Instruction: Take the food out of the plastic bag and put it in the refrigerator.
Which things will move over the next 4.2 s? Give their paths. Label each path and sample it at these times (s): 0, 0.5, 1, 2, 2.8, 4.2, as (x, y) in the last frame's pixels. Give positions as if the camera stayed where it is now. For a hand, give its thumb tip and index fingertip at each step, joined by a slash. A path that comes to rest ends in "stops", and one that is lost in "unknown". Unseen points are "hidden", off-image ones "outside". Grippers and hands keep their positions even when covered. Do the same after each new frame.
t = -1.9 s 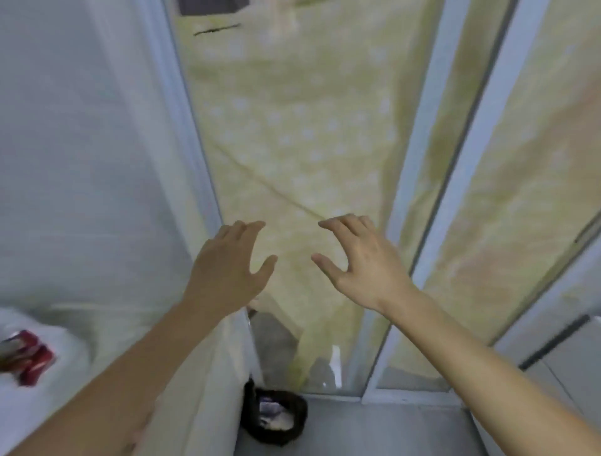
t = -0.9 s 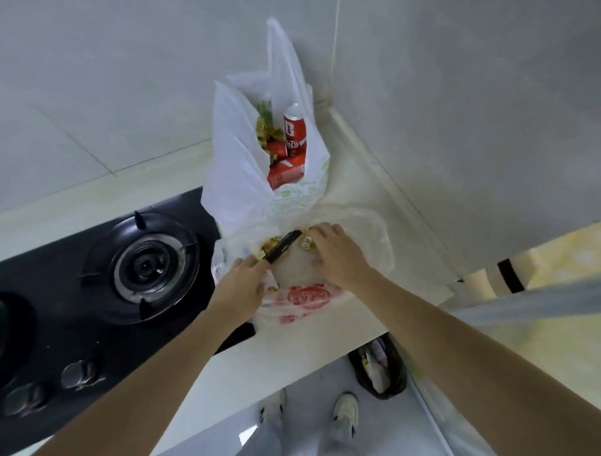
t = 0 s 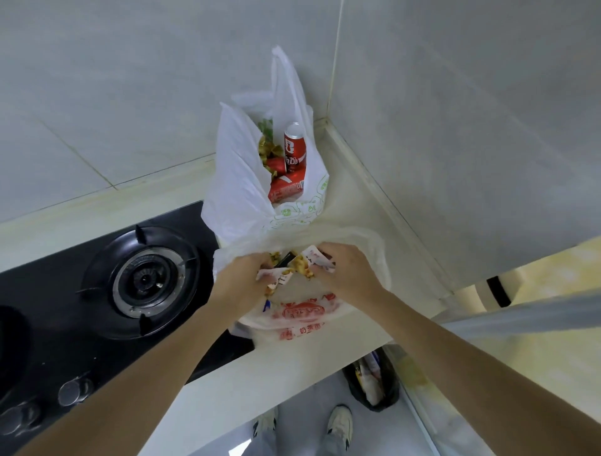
white chestnut snack packet: (275, 279) (522, 212) hidden hidden hidden hidden
white chestnut snack packet: (313, 260) outside hidden hidden hidden hidden
dark snack bar packet: (285, 260) (285, 260) hidden hidden hidden (269, 280)
left hand: (267, 274)/(270, 275) (524, 199)/(518, 188) unknown
right hand: (317, 266)/(328, 269) outside unknown

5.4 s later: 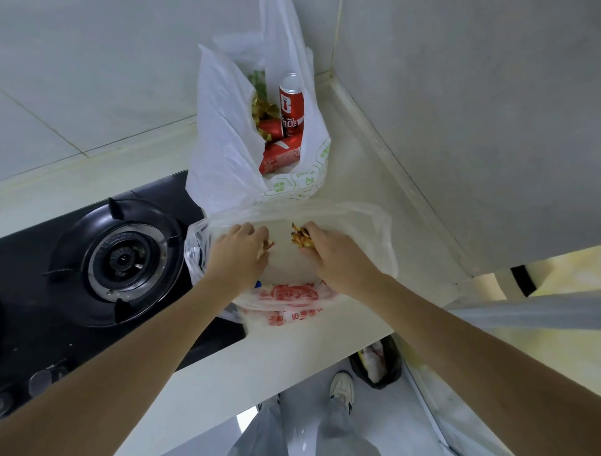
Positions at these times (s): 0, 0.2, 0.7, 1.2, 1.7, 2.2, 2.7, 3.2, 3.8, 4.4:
dark snack bar packet: (267, 246) (262, 232) hidden hidden hidden hidden hidden hidden hidden hidden
orange-gold snack packet: (301, 237) (322, 226) hidden hidden hidden hidden hidden hidden hidden hidden
left hand: (266, 251)/(262, 243) (268, 239)/(273, 232) unknown
right hand: (301, 246)/(306, 239) (318, 234)/(318, 225) unknown

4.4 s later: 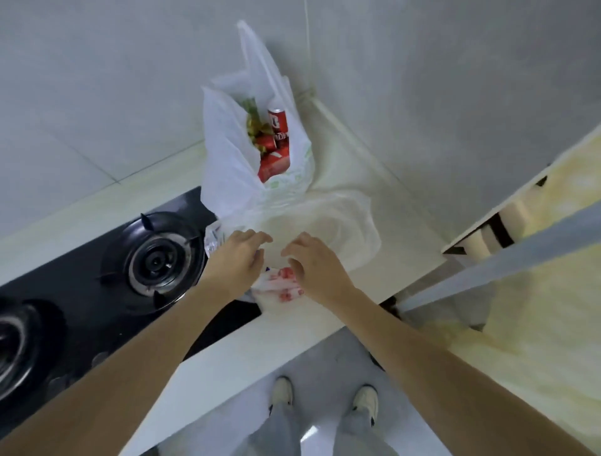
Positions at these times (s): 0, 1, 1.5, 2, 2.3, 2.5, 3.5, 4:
small blue and green snack packets: hidden (265, 270) (272, 274) (275, 274) (273, 271) (276, 268) (298, 270) (308, 188)
small white snack packet: hidden hidden (302, 284) (306, 283) (305, 267) (307, 258) (320, 236) (384, 173)
left hand: (259, 251)/(269, 240) (255, 267)/(261, 251) (260, 269)/(257, 262) (260, 270)/(262, 260) (264, 266)/(260, 261) (280, 272)/(282, 267) (299, 270)/(300, 265) (311, 196)/(320, 185)
right hand: (298, 265)/(288, 259) (281, 289)/(275, 272) (306, 294)/(302, 265) (323, 291)/(311, 273) (323, 271)/(315, 261) (324, 267)/(313, 252) (312, 247)/(329, 241) (375, 168)/(385, 165)

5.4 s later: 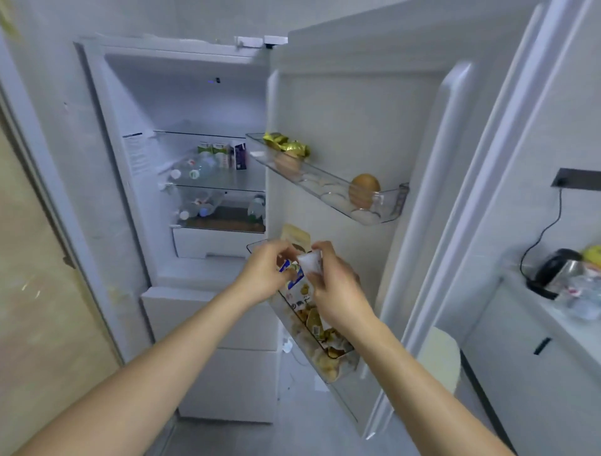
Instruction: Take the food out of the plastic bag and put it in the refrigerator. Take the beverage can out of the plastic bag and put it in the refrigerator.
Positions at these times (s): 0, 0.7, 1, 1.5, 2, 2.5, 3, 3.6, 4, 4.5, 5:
left hand: (295, 278)/(298, 262) (170, 261)/(168, 234) outside unknown
right hand: (313, 273)/(313, 254) (199, 258)/(211, 236) outside unknown

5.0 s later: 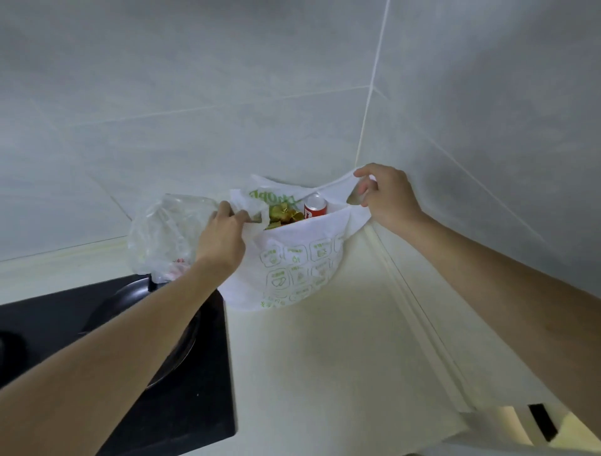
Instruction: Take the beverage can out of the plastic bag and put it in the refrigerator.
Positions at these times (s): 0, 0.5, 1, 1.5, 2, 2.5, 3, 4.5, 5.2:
white shopping bag with green print: (289, 244) (284, 247) (286, 241) (285, 240) (298, 297) (295, 375) (275, 390) (286, 383) (295, 374)
left hand: (224, 234)/(243, 220) (230, 242)/(216, 247) (225, 200)/(219, 182) (196, 148)/(212, 160) (135, 150)/(164, 163) (121, 204)/(143, 202) (169, 274)/(158, 297) (221, 431)/(210, 357) (256, 398)/(246, 320)
right hand: (380, 192)/(358, 179) (383, 189)/(364, 178) (368, 196)/(370, 173) (380, 164)/(381, 189) (441, 160)/(453, 197) (432, 193)/(454, 231) (364, 260)/(355, 225) (354, 389)/(334, 315) (360, 372)/(342, 305)

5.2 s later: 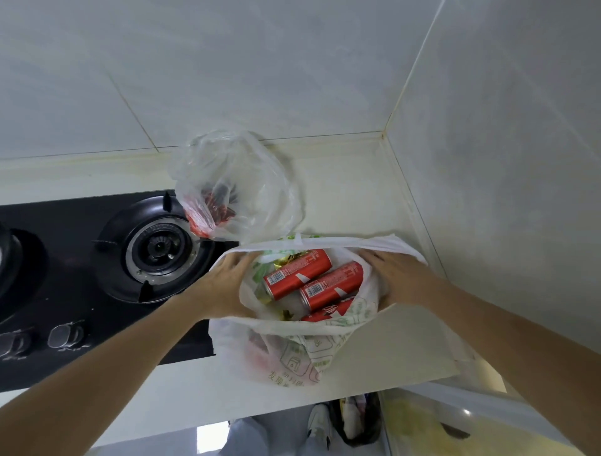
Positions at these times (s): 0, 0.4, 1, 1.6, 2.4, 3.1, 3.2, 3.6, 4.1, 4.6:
white shopping bag with green print: (305, 306) (296, 296) (300, 301) (300, 308) (310, 295) (307, 290) stops
gold foil snack packet: (268, 319) (268, 319) (268, 319) (268, 319) (268, 319) (268, 319) (268, 319) (267, 286) (272, 282) (267, 235)
gold foil snack packet: (286, 260) (286, 260) (286, 260) (286, 260) (286, 260) (286, 260) (291, 240) (283, 241) (292, 237) (330, 205)
left hand: (266, 321)/(261, 250) (273, 262)/(279, 246) (268, 270)/(276, 257) (252, 341)/(249, 323) (268, 332)/(252, 278) (256, 329)/(257, 255) (254, 328)/(253, 260) (293, 298)/(285, 279) (281, 289)/(277, 270) (276, 241)/(267, 230)
right hand: (367, 313)/(357, 249) (339, 274)/(331, 264) (377, 258)/(359, 253) (370, 303)/(366, 292) (371, 319)/(360, 257) (302, 244)/(301, 224) (304, 233)/(302, 222) (288, 250)/(280, 233) (303, 241)/(298, 225) (329, 210)/(326, 187)

